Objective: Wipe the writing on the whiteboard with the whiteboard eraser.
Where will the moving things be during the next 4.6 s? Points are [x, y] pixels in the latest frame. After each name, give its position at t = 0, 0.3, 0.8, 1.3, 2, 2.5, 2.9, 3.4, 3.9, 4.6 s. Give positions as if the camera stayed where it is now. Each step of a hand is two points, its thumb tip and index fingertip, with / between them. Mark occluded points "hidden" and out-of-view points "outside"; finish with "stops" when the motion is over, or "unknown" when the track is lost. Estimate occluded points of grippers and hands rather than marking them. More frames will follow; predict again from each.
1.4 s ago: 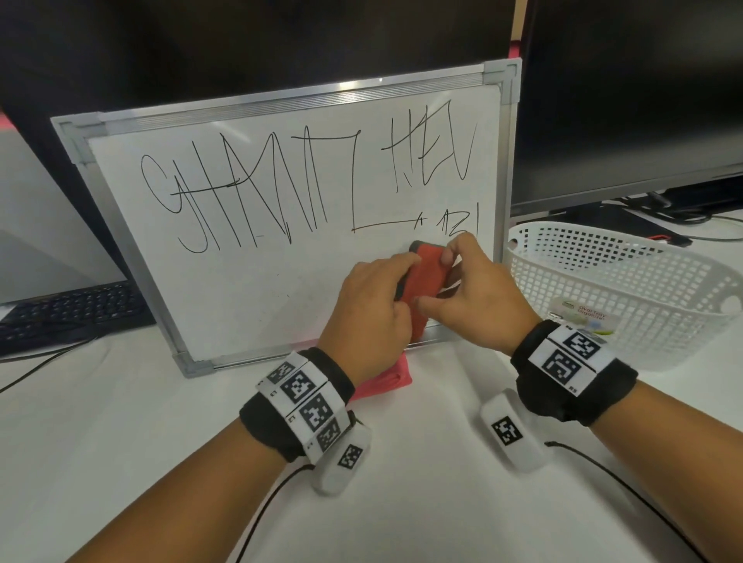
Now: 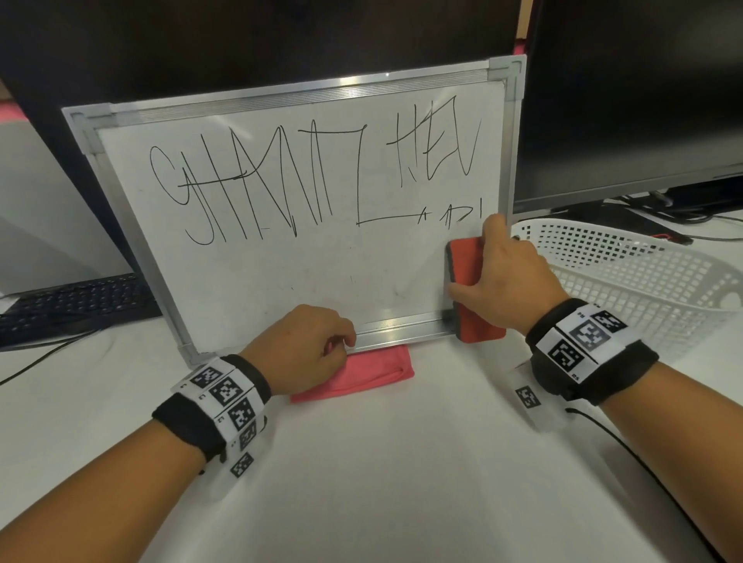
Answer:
red whiteboard eraser: [477, 289] [474, 279] [481, 266] [476, 263] [471, 257] [466, 257] [466, 261] [446, 264] [430, 266] [410, 259]
left hand: [342, 346]/[353, 348] [373, 346]/[379, 350] [379, 340]/[385, 344] [374, 340]/[382, 343] [371, 339]/[382, 341] [370, 338]/[379, 341] [369, 337]/[379, 340] [366, 334]/[375, 337] [350, 336]/[358, 339] [330, 338]/[338, 343]
right hand: [447, 282]/[481, 242] [446, 276]/[481, 239] [453, 265]/[489, 225] [447, 264]/[482, 224] [444, 256]/[475, 214] [441, 255]/[467, 211] [440, 258]/[470, 219] [421, 258]/[450, 214] [404, 264]/[432, 219] [385, 255]/[417, 211]

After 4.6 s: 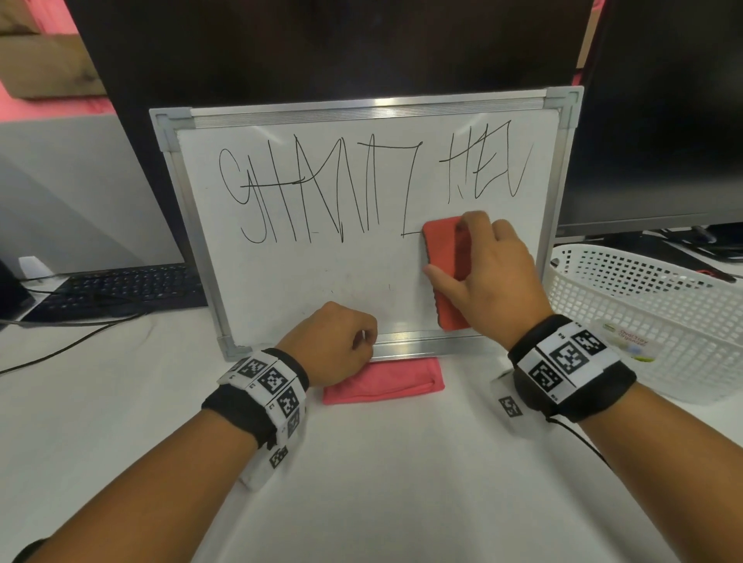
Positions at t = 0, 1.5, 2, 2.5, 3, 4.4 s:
red whiteboard eraser: [452, 273] [378, 279] [350, 290] [330, 282] [314, 278] [266, 289]
left hand: [364, 343]/[372, 349] [325, 346]/[332, 353] [326, 348]/[327, 357] [280, 349]/[283, 360] [258, 335]/[264, 344] [230, 304]/[232, 304]
right hand: [428, 268]/[462, 227] [355, 274]/[385, 233] [325, 284]/[351, 241] [306, 275]/[336, 235] [289, 273]/[318, 231] [239, 284]/[264, 238]

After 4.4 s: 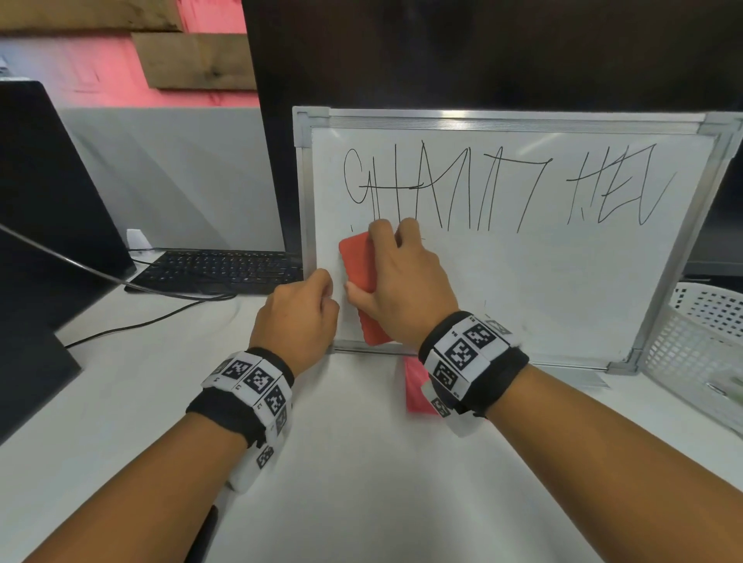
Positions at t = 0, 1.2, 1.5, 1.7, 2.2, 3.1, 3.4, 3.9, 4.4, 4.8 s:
red whiteboard eraser: [369, 288] [390, 280] [390, 280] [387, 282] [390, 265] [406, 273] [417, 276] [442, 265] [464, 279] [469, 279]
left hand: [328, 298]/[329, 298] [373, 319]/[372, 253] [374, 318]/[367, 248] [372, 317]/[364, 248] [353, 294]/[353, 240] [362, 306]/[371, 269] [389, 318]/[390, 318] [401, 324]/[402, 325] [421, 328]/[421, 328] [425, 327]/[424, 327]
right hand: [345, 280]/[373, 238] [377, 270]/[396, 235] [393, 306]/[408, 244] [387, 338]/[395, 253] [402, 312]/[381, 261] [430, 308]/[403, 270] [441, 310]/[413, 274] [464, 305]/[440, 265] [485, 314]/[460, 277] [488, 319]/[465, 279]

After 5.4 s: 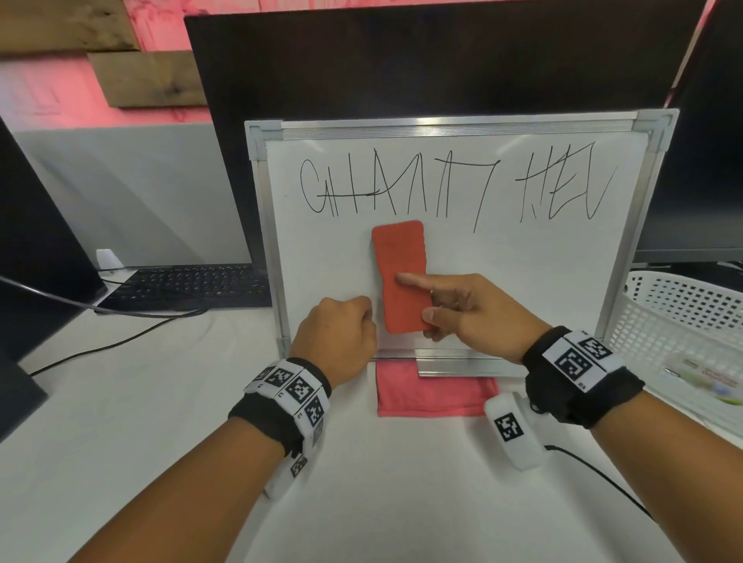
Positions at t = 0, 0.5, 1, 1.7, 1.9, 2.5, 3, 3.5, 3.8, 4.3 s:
red whiteboard eraser: [403, 276] [434, 274] [476, 279] [506, 275] [517, 265] [529, 264] [543, 259] [556, 257] [562, 253] [585, 262]
left hand: [363, 317]/[367, 324] [373, 320]/[375, 329] [412, 330]/[411, 339] [461, 331]/[462, 339] [462, 331]/[464, 341] [459, 332]/[462, 342] stops
right hand: [428, 312]/[398, 277] [458, 311]/[432, 275] [497, 315]/[473, 279] [528, 311]/[504, 273] [539, 304]/[518, 266] [555, 299]/[532, 265] [565, 294]/[548, 258] [564, 289]/[560, 258] [531, 301]/[577, 255] [553, 287]/[600, 267]

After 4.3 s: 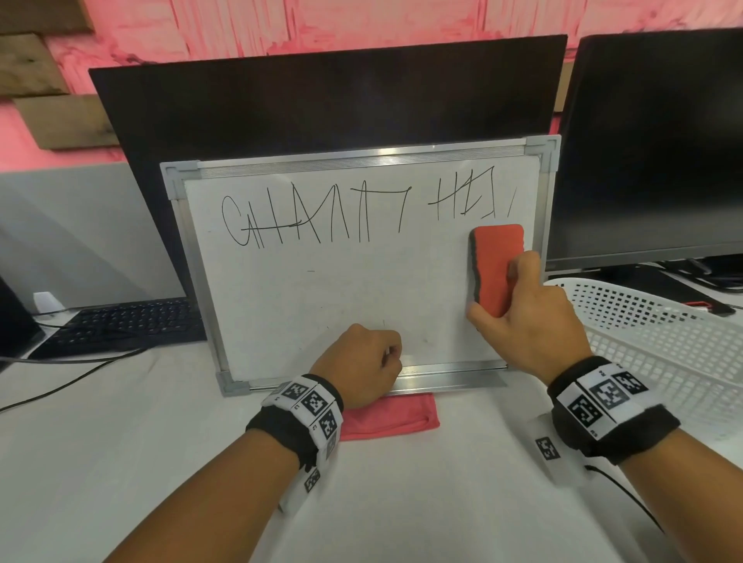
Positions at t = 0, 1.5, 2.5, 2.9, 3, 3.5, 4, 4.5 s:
red whiteboard eraser: [498, 276] [506, 239] [496, 222] [492, 220] [491, 215] [479, 248] [470, 257] [504, 282]
left hand: [391, 354]/[396, 363] [393, 353]/[396, 360] [392, 353]/[396, 360] [392, 352]/[396, 360] [392, 353]/[395, 361] [389, 352]/[393, 360] [352, 351]/[357, 361] [352, 351]/[358, 361]
right hand: [473, 302]/[511, 280] [471, 290]/[513, 242] [472, 268]/[512, 222] [471, 268]/[510, 219] [473, 265]/[511, 213] [459, 292]/[493, 244] [449, 300]/[482, 254] [479, 310]/[515, 279]

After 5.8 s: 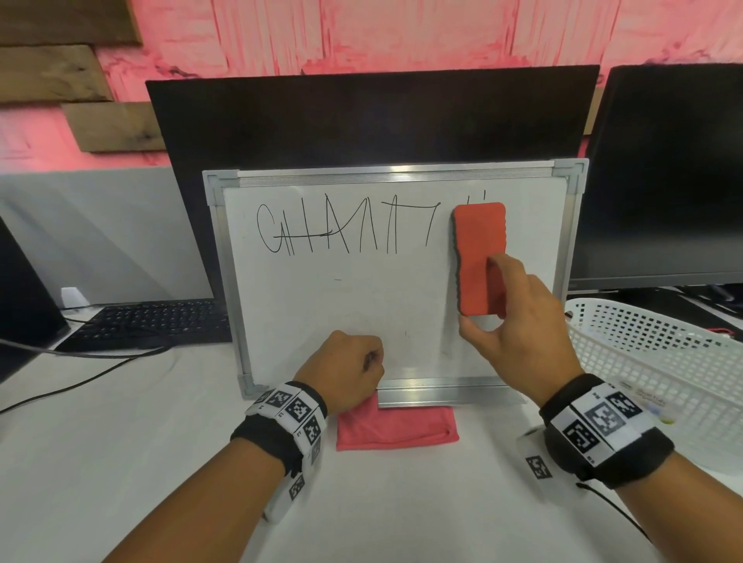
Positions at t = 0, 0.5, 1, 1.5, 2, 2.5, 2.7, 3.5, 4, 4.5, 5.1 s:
red whiteboard eraser: [481, 259] [480, 261] [464, 279] [447, 285] [438, 260] [429, 260] [420, 279] [396, 243] [422, 289] [415, 284] [390, 294]
left hand: [373, 359]/[378, 370] [373, 360]/[378, 370] [373, 360]/[377, 369] [372, 360]/[376, 369] [338, 363]/[342, 372] stops
right hand: [457, 314]/[489, 262] [454, 317]/[490, 270] [436, 330]/[470, 293] [425, 337]/[453, 299] [418, 312]/[448, 276] [407, 309]/[438, 275] [399, 326]/[428, 291] [375, 293]/[405, 258] [404, 337]/[432, 300] [394, 333]/[423, 302] [374, 341]/[398, 308]

